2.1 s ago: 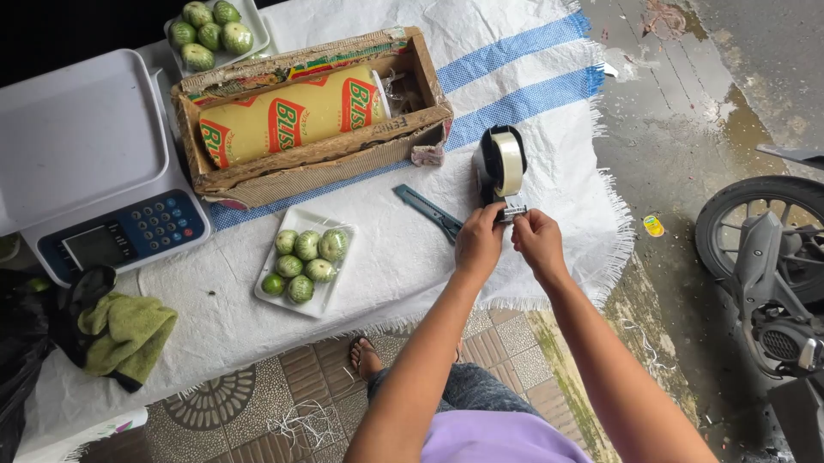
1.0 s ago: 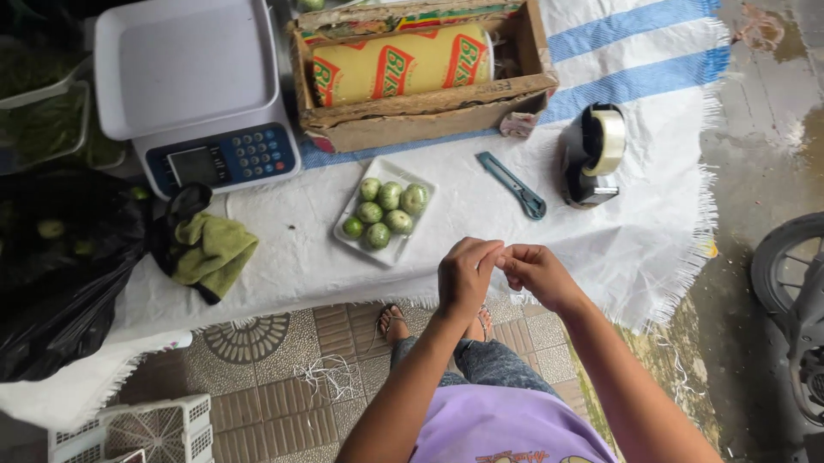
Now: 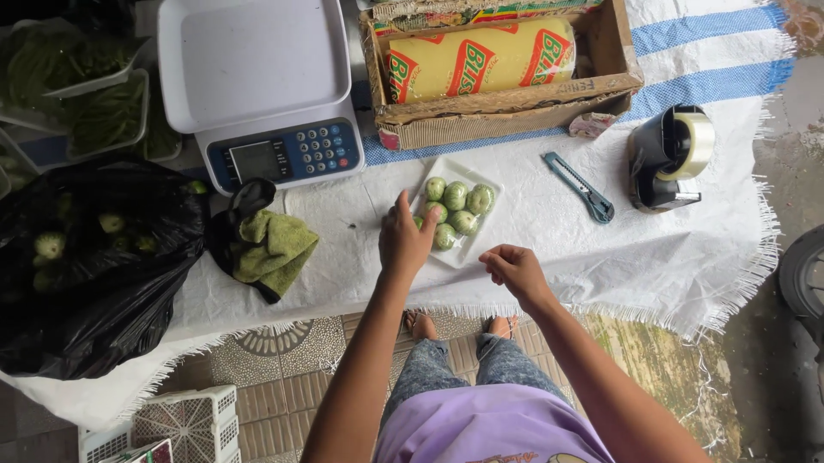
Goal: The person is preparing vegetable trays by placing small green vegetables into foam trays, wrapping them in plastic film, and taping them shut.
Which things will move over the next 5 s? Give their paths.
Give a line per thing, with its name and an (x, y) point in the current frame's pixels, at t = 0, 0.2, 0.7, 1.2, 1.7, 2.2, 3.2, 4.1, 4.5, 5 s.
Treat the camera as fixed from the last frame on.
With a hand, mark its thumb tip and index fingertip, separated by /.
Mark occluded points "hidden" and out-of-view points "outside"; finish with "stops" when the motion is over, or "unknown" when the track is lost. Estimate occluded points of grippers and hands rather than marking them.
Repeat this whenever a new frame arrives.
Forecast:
film-wrapped foam tray of seven green eggplants: (453, 212) (454, 210) (454, 211) (453, 210) (454, 212) (458, 213) (487, 213) (457, 206) (451, 208) (451, 208)
left hand: (439, 208)/(406, 193) (439, 192)/(415, 192) (436, 190)/(417, 193) (433, 189)/(417, 195) (433, 191)/(417, 196) (428, 175)/(430, 197) (451, 171)/(482, 186) (454, 186)/(441, 175) (662, 214)/(659, 196) (670, 212)/(664, 197)
right hand: (482, 254)/(482, 261) (474, 250)/(474, 259) (467, 248)/(472, 259) (470, 246)/(471, 260) (476, 253)/(474, 261) (484, 255)/(479, 257) (492, 263)/(491, 269) (691, 183)/(688, 187) (675, 181)/(668, 187) (682, 218)/(669, 226)

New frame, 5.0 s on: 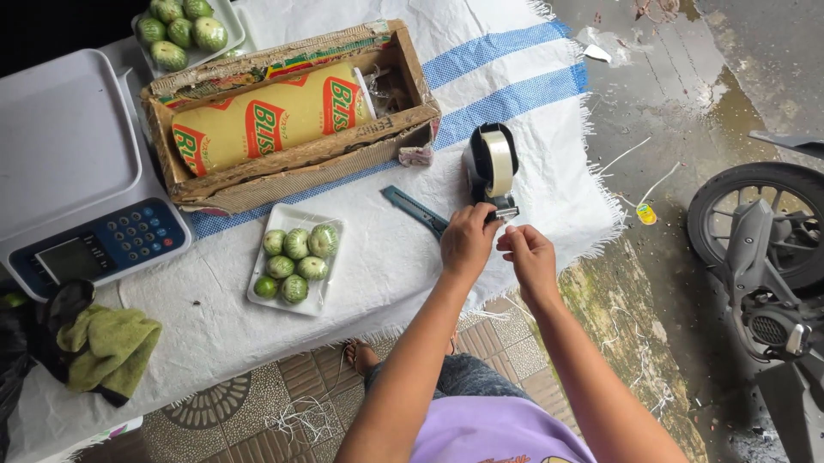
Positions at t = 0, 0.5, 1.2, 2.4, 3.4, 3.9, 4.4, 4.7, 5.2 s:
film-wrapped foam tray of seven green eggplants: (295, 260) (295, 260) (295, 260) (293, 263) (285, 266) (281, 288) (282, 316) (244, 319) (179, 321)
left hand: (501, 223)/(492, 210) (477, 234)/(484, 207) (269, 301)/(249, 283) (315, 298)/(252, 271) (231, 250)/(261, 249) (213, 272)/(255, 263) (215, 298)/(256, 289) (166, 316)/(205, 307) (90, 352)/(149, 320)
right hand: (510, 228)/(502, 237) (504, 229)/(500, 240) (341, 301)/(349, 320) (331, 303)/(334, 315) (332, 304)/(334, 315) (306, 350)/(315, 359) (295, 380)/(294, 377) (298, 346)/(264, 367) (247, 348)/(233, 359)

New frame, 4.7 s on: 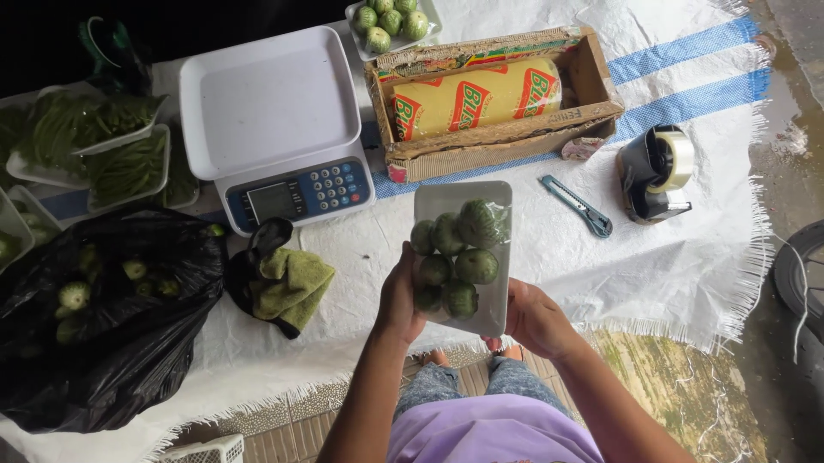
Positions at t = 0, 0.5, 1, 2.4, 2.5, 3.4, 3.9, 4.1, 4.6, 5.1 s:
film-wrapped foam tray of seven green eggplants: (461, 257) (406, 251) (391, 223) (484, 12) (479, 25) (467, 21) stops
white foam tray of six green eggplants: hidden outside outside outside outside outside outside outside outside (325, 226)
left hand: (407, 241)/(439, 239) (345, 261)/(373, 249) (336, 235)/(366, 226) (420, 52)/(422, 53) (418, 71)/(421, 73) (269, 183)/(281, 193) outside outside/(2, 265) outside (292, 281)/(293, 256)
right hand: (521, 285)/(477, 303) (484, 277)/(453, 290) (448, 245)/(439, 256) outside/(501, 6) outside/(497, 18) outside (66, 203)/(66, 198) (54, 213)/(66, 203) (10, 204)/outside (378, 246)/(374, 228)

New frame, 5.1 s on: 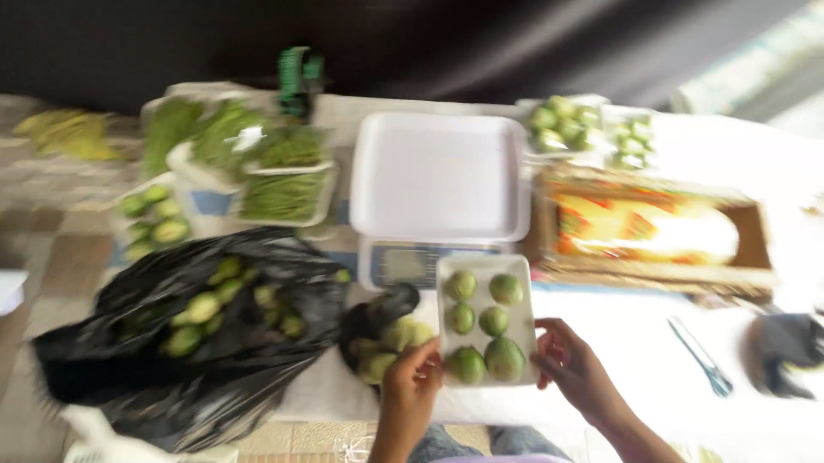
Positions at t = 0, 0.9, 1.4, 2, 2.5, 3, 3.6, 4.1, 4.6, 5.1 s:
white foam tray of six green eggplants: (485, 320) (649, 336) stops
yellow roll of plastic cling film: (644, 231) (644, 231) (644, 231) (644, 231) (644, 231) (644, 231) (625, 221) (607, 215) (615, 227) (613, 228)
left hand: (435, 367)/(442, 340) (585, 343)/(585, 330) (625, 337)/(628, 320) (613, 340)/(624, 327) (633, 384)/(616, 353) (627, 377)/(618, 350) (648, 284)/(643, 276) (642, 255)/(641, 251) (710, 228)/(716, 213) (739, 217)/(706, 213)
right hand: (532, 356)/(528, 333) (674, 356)/(677, 337) (640, 335)/(642, 316) (636, 336)/(637, 319) (647, 383)/(653, 352) (655, 383)/(657, 344) (732, 231)/(736, 217) (703, 204)/(695, 205) (703, 205)/(695, 216) (697, 207)/(688, 220)

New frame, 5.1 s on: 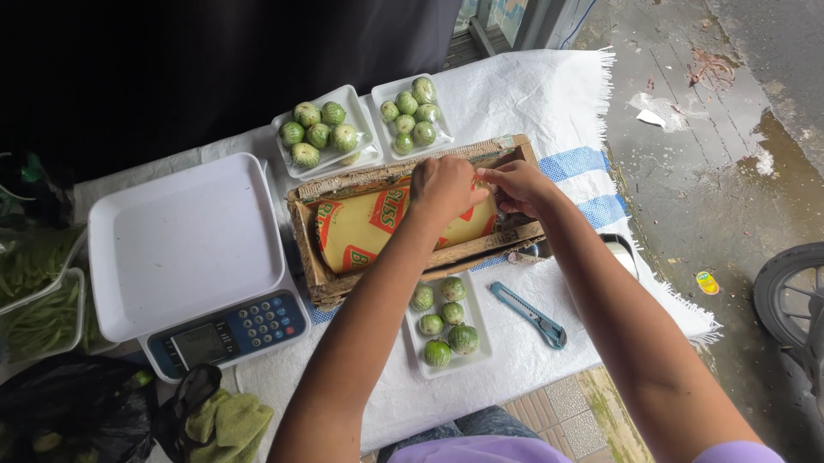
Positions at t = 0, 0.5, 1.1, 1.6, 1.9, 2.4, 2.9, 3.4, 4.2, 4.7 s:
yellow roll of plastic cling film: (406, 221) (406, 220) (407, 224) (406, 231) (409, 231) (422, 227) (407, 259) (401, 259) (389, 264) (392, 261)
left hand: (484, 183)/(465, 185) (481, 184)/(483, 190) (471, 160)/(464, 160) (407, 220)/(398, 221) (372, 222)/(362, 231) (356, 263)/(352, 263) (332, 256)/(348, 252) (468, 230)/(476, 218) (457, 243)/(467, 236) (461, 240)/(471, 235)
right hand: (477, 171)/(483, 182) (475, 168)/(483, 183) (464, 176)/(461, 156) (459, 159)/(461, 168) (466, 156)/(466, 161) (504, 159)/(503, 162) (567, 196)/(556, 186) (528, 221)/(523, 206) (420, 309)/(432, 303) (424, 320)/(424, 288)

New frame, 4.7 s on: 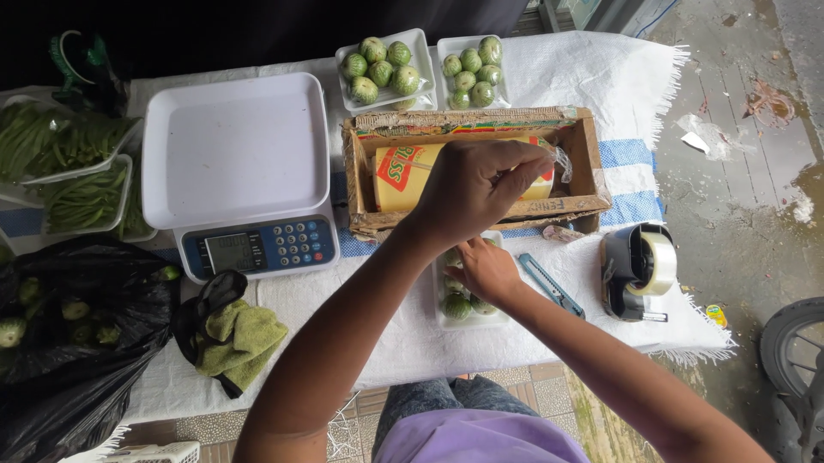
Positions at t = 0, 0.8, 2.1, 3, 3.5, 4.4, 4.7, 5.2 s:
white foam tray of six green eggplants: (470, 280) (471, 279) (486, 299) (481, 241) (470, 198) (472, 202) (469, 204) (468, 212)
yellow roll of plastic cling film: (463, 175) (467, 174) (470, 175) (472, 177) (484, 177) (468, 172) stops
left hand: (542, 161)/(552, 159) (550, 171)/(561, 166) (549, 164)/(559, 164) (643, 158)/(597, 189) (605, 350)/(582, 358) (499, 257)/(495, 247) (487, 254)/(490, 240) (464, 272)/(478, 255)
right hand: (451, 272)/(457, 241) (501, 283)/(505, 279) (523, 294)/(519, 280) (512, 226)/(506, 211) (520, 220)/(515, 195) (537, 223)/(503, 194) (509, 210)/(495, 206) (513, 215)/(498, 213)

